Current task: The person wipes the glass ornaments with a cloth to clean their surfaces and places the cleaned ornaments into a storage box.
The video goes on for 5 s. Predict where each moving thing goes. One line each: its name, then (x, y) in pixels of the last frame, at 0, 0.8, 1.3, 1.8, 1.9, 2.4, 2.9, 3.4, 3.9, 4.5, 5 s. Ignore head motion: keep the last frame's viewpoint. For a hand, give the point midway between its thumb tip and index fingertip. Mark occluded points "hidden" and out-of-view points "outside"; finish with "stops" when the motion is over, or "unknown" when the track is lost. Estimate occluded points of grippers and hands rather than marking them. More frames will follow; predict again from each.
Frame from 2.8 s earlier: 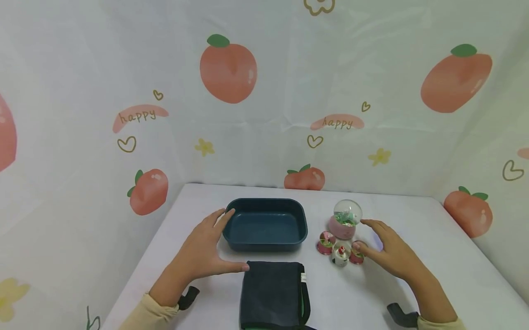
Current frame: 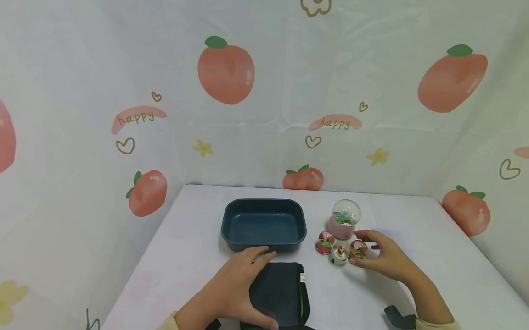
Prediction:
dark gray and green cleaning cloth: (274, 295) (274, 295) (276, 294) (277, 295) (277, 294) (278, 295) (278, 295) (279, 296) (281, 290) (279, 261) (279, 255)
small glass globe with bright pink base: (358, 251) (357, 251) (357, 251) (357, 252) (357, 252) (357, 251) (358, 252) (359, 252) (358, 245) (351, 243) (329, 247)
left hand: (276, 288) (276, 294) (277, 297) (277, 297) (276, 297) (276, 298) (275, 300) (272, 303) (275, 296) (277, 261) (279, 252)
right hand: (352, 248) (350, 252) (350, 256) (353, 257) (354, 257) (356, 260) (356, 261) (357, 258) (358, 252) (349, 247) (330, 252)

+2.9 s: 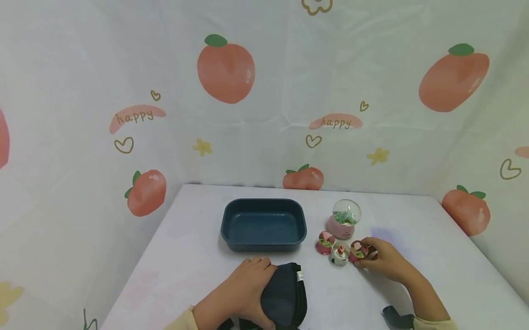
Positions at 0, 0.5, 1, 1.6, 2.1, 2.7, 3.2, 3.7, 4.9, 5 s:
dark gray and green cleaning cloth: (279, 295) (279, 296) (282, 290) (279, 262) (279, 255) (281, 252) (282, 251) (278, 249) (271, 252) (271, 252)
small glass globe with bright pink base: (358, 252) (360, 252) (359, 245) (351, 243) (330, 247) (313, 248) (299, 243) (296, 241) (285, 244) (284, 244)
left hand: (275, 301) (273, 303) (276, 297) (278, 262) (280, 252) (282, 249) (284, 246) (277, 240) stops
right hand: (357, 261) (358, 258) (359, 252) (349, 248) (331, 253) (309, 253) (298, 251) (298, 246) (288, 251) (287, 250)

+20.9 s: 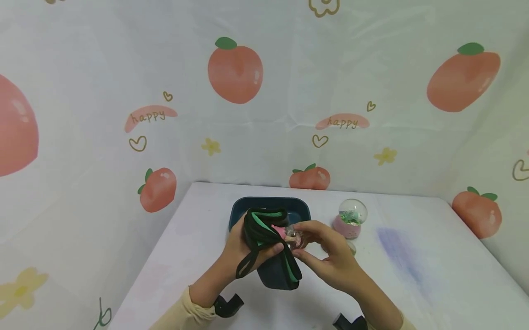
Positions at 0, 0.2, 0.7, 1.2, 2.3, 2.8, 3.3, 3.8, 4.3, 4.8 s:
small glass globe with bright pink base: (288, 236) (291, 232) (306, 213) (295, 224) (292, 228) stops
left hand: (275, 233) (274, 231) (268, 226) stops
right hand: (292, 244) (298, 239) (311, 219) (294, 224) (288, 230) (288, 227) (306, 222) (336, 234) (342, 247) (342, 254)

